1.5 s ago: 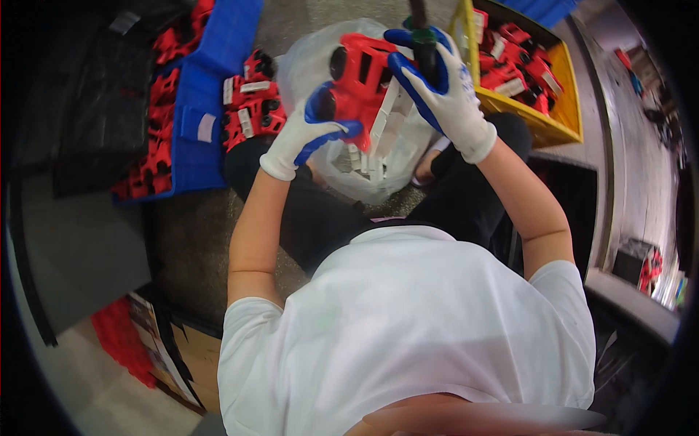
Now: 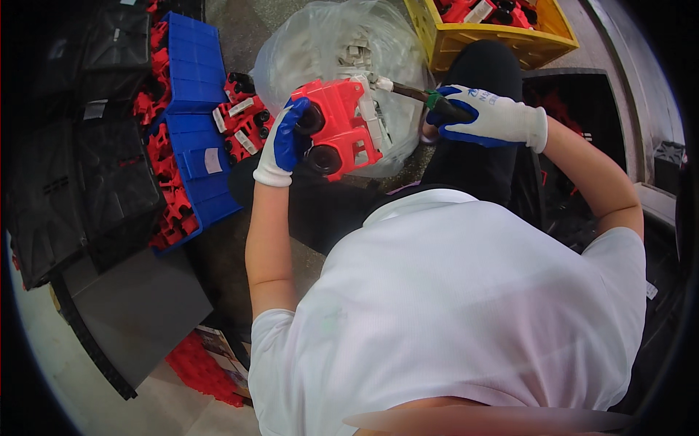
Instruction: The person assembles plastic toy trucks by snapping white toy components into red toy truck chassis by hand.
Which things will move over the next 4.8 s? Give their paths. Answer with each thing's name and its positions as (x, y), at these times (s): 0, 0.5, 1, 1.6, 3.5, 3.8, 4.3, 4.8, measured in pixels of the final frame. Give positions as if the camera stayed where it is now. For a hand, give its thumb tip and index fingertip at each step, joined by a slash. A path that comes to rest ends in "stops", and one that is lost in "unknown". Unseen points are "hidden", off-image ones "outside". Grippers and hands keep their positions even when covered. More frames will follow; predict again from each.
green-handled pliers: (424, 98) (424, 106) (412, 107) (416, 108) (440, 137) (430, 141) (420, 147) (421, 151)
red toy truck with white ladder: (339, 125) (349, 123) (349, 124) (317, 77) (371, 71) (371, 76) (367, 84) (372, 84)
left hand: (295, 104)/(307, 95) (323, 95)/(334, 84) (297, 90)/(350, 100) (296, 92)/(272, 56) (355, 81)/(341, 41) (358, 85)/(344, 45) (352, 96)/(338, 52) (358, 99)/(341, 52)
right hand: (444, 127)/(440, 101) (447, 140)/(437, 116) (449, 109)/(439, 98) (440, 142)/(429, 114) (452, 170)/(447, 151) (440, 177)/(431, 152) (432, 180)/(425, 176) (426, 180)/(424, 162)

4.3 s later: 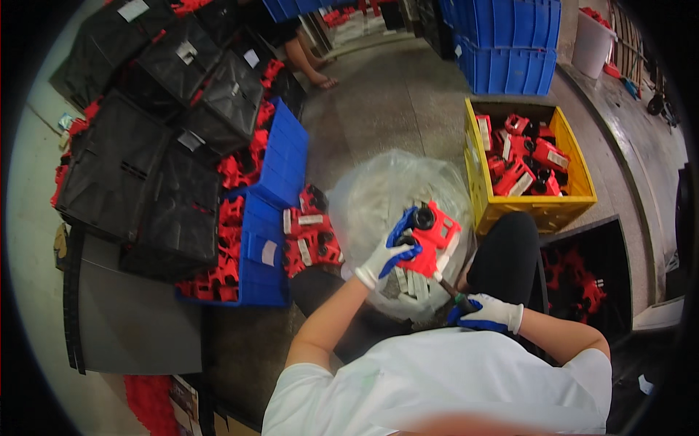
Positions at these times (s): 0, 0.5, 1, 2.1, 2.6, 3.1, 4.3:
green-handled pliers: (455, 295) (454, 299) (511, 159) (455, 187) (456, 182) (464, 185) (465, 173)
red toy truck with white ladder: (429, 240) (433, 241) (514, 110) hidden hidden hidden hidden
clear plastic bag of white parts: (399, 229) (399, 229) (399, 229) (395, 239) (431, 233) (444, 240) (402, 217)
left hand: (417, 247)/(414, 209) (421, 251)/(418, 210) (377, 227)/(376, 214) (339, 246)/(335, 253) (355, 208)/(344, 203) (287, 148)/(284, 135) (374, 212)/(352, 197)
right hand: (459, 322)/(454, 319) (453, 323)/(455, 308) (500, 172)/(500, 178) (458, 188)/(450, 196) (454, 181)/(444, 182) (461, 184)/(450, 172) (466, 179)/(459, 187)

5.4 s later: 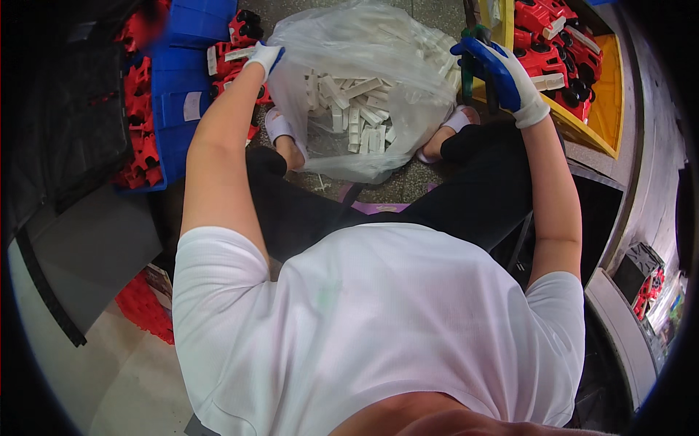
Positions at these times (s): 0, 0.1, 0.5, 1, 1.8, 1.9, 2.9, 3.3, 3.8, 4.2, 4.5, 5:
green-handled pliers: (476, 46) (490, 50) (416, 117) (442, 38) (388, 57) (395, 52) (458, 102) (475, 168) (482, 166) (476, 162) (461, 165) (466, 158)
red toy truck with white ladder: (239, 118) (239, 118) (239, 118) (239, 118) (169, 100) (185, 78) (368, 129) (362, 139) (392, 142) (396, 137) (378, 144) (356, 95)
clear plastic bag of white parts: (363, 93) (382, 94) (359, 89) (376, 83) stops
left hand: (277, 48)/(262, 47) (301, 40)/(287, 33) (337, 83)/(334, 82) (267, 135)/(262, 145) (191, 121)/(166, 117) (197, 113)/(160, 92) (312, 110)/(359, 90) (341, 129)/(355, 82) (382, 129)/(398, 85) (394, 125)/(405, 78) (336, 94)/(385, 109) (319, 101)/(328, 58)
right hand: (475, 41)/(459, 46) (486, 59)/(474, 55) (416, 134)/(408, 126) (429, 35)/(438, 43) (382, 78)/(380, 69) (386, 73)/(384, 67) (447, 153)/(442, 110) (482, 218)/(478, 174) (489, 209)/(491, 169) (478, 199)/(484, 177) (490, 187)/(486, 167) (469, 208)/(468, 164)

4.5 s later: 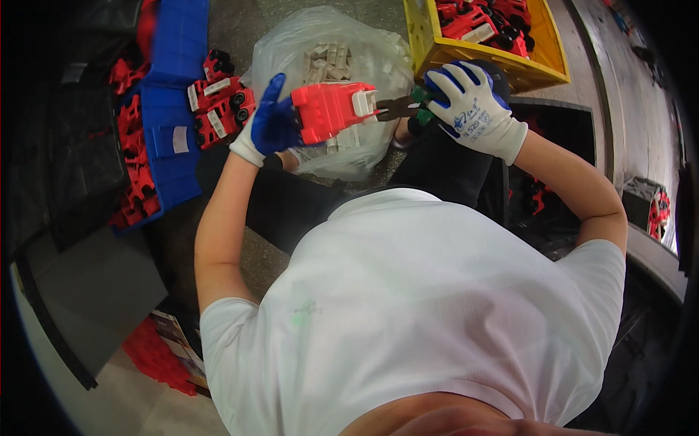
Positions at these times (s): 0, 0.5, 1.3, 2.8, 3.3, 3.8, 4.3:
green-handled pliers: (408, 106) (407, 93) (401, 114) (453, 92) (450, 86) (557, 73) (493, 42)
red toy truck with white ladder: (333, 111) (306, 76) (336, 67) (399, 20) (406, 10) hidden hidden
left hand: (288, 78)/(332, 84) (276, 85)/(277, 56) (321, 78)/(303, 40) (375, 24)/outside (374, 7)/outside (187, 96)/(182, 86) (224, 152)/(215, 157)
right hand: (442, 116)/(430, 99) (427, 132)/(413, 101) (422, 141)/(422, 135) (463, 131)/(456, 89) (451, 122)/(453, 92) (549, 68)/(553, 71) (495, 21)/(480, 21)

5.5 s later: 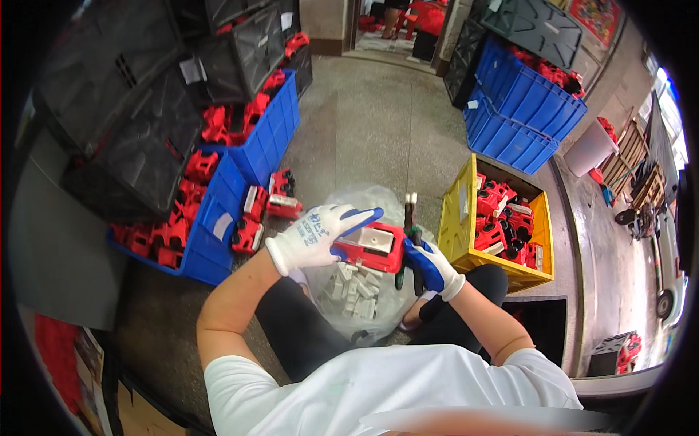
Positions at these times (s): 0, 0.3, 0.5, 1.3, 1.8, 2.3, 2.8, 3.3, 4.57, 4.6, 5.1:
green-handled pliers: (412, 234) (440, 243) (432, 246) (458, 288) (464, 292) (463, 289) (454, 298) (446, 298) (518, 237) (515, 235) (447, 222)
red toy truck with white ladder: (369, 245) (399, 199) (400, 195) (358, 271) (381, 275) (386, 267) (360, 259) (387, 237) hidden hidden hidden
left hand: (352, 257)/(378, 210) (398, 197)/(404, 155) (397, 188)/(401, 167) (389, 252)/(391, 232) (424, 265)/(429, 241) (388, 226)/(400, 233) (381, 255)/(389, 239) (407, 248)/(410, 218) (234, 247)/(229, 247) (237, 251)/(230, 252) (259, 239)/(236, 224)
right hand: (407, 245)/(398, 237) (440, 247)/(421, 243) (427, 249)/(413, 242) (464, 312)/(462, 294) (468, 319)/(467, 296) (471, 307)/(472, 293) (476, 307)/(469, 292) (453, 324)/(451, 311) (521, 218)/(513, 224) (521, 216)/(513, 221) (453, 217)/(444, 225)

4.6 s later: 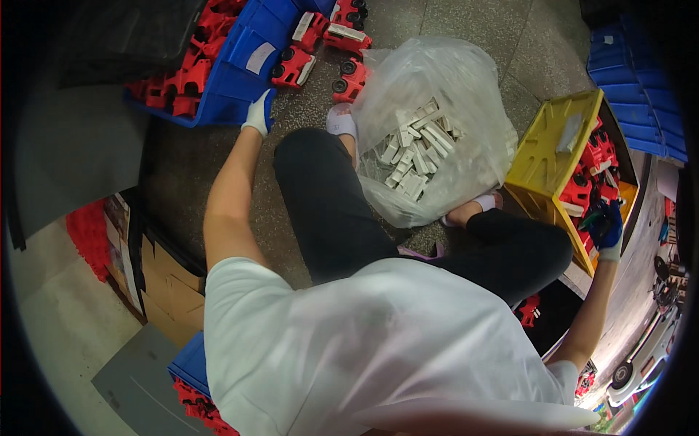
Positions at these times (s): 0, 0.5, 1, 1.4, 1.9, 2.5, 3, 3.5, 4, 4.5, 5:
green-handled pliers: (596, 215) (549, 154) (524, 167) (516, 200) (524, 210) (539, 253) (542, 249) (500, 241) (504, 241) stops
red toy truck with white ladder: (293, 68) (302, 61) (307, 124) (270, 79) (481, 143) (546, 218) (533, 206) (479, 216) (466, 205) (477, 220) (478, 217)
left hand: (275, 92)/(267, 92) (310, 75)/(284, 56) (319, 130)/(285, 113) (262, 86)/(253, 65) (455, 161)/(468, 61) (513, 222)/(565, 172) (528, 188)/(527, 138) (494, 172)/(497, 197) (462, 162)/(474, 181) (476, 185)/(487, 196) (479, 180)/(486, 195)
right hand: (613, 203)/(604, 199) (559, 155)/(544, 154) (525, 177)/(512, 178) (507, 221)/(501, 206) (512, 242)/(522, 210) (521, 278)/(532, 257) (525, 278)/(540, 259) (504, 266)/(512, 250) (510, 269)/(519, 248) (506, 272)/(518, 254) (505, 265)/(515, 249)

